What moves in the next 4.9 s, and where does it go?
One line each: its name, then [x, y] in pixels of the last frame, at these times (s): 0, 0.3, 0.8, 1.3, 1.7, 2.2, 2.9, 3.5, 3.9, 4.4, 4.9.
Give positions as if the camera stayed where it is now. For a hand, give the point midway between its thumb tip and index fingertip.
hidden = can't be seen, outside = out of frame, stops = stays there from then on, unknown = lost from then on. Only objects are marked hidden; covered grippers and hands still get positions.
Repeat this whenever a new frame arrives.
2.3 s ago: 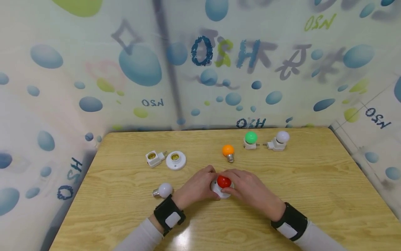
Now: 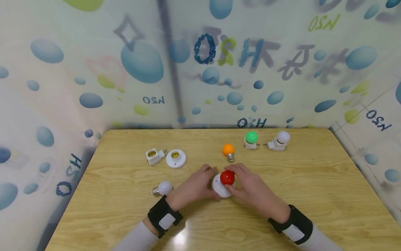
red light bulb: [227, 178] [235, 172] [257, 165] [290, 154] [306, 146] [310, 139] [305, 140] stops
round white lamp socket: [222, 187] [228, 180] [250, 173] [280, 161] [295, 153] [300, 147] stops
left hand: [215, 183] [211, 177] [200, 176] [199, 176] [198, 177] [198, 177] [198, 178] [195, 177] [177, 169] [158, 171] [168, 159]
right hand: [222, 179] [231, 174] [254, 167] [287, 156] [303, 146] [306, 139] [302, 139] [301, 138] [304, 139] [299, 143] [289, 155]

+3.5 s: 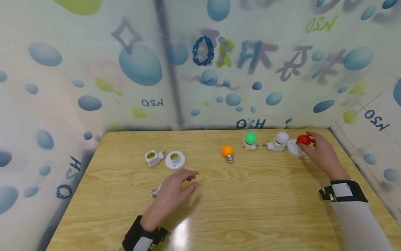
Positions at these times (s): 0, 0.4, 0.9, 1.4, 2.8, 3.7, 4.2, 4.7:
round white lamp socket: [175, 160] [175, 160] [175, 160] [175, 160] [179, 160] [207, 174] [215, 187] [213, 188]
left hand: [194, 179] [176, 171] [157, 173] [167, 161] [176, 160] [205, 173] [212, 185] [208, 185]
right hand: [300, 139] [303, 140] [298, 144] [289, 156] [274, 171] [269, 171] [262, 173] [249, 169]

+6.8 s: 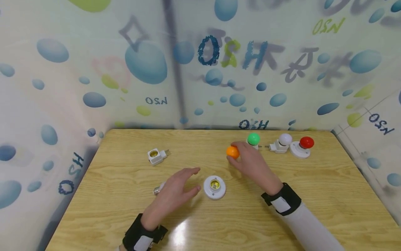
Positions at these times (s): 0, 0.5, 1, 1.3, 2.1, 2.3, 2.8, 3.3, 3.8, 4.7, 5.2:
orange light bulb: [232, 153] [233, 166] [227, 175] [224, 178] [220, 180] stops
left hand: [196, 179] [204, 185] [208, 186] [211, 187] stops
right hand: [227, 152] [230, 167] [222, 176] [219, 179] [213, 183] [215, 186] [215, 184] stops

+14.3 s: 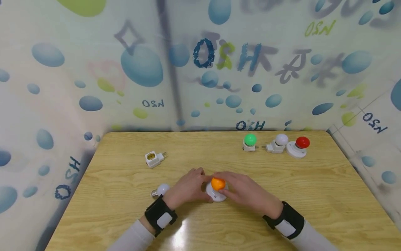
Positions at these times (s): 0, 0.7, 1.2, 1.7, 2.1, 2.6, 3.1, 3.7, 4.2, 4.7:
round white lamp socket: [217, 191] [217, 191] [218, 182] [222, 161] [223, 151] stops
orange light bulb: [218, 183] [219, 184] [223, 174] [226, 153] [225, 142] stops
white plug-in socket adapter: [154, 159] [154, 159] [154, 159] [154, 159] [154, 159] [154, 159] [154, 159] [155, 159] [157, 159] [191, 168]
left hand: [211, 190] [211, 191] [204, 181] [189, 174] [183, 173] [183, 173] [168, 166] [147, 157] [151, 159] [185, 170]
right hand: [213, 184] [213, 185] [218, 176] [221, 154] [221, 141] [219, 143] [220, 143] [225, 158] [230, 159] [235, 161]

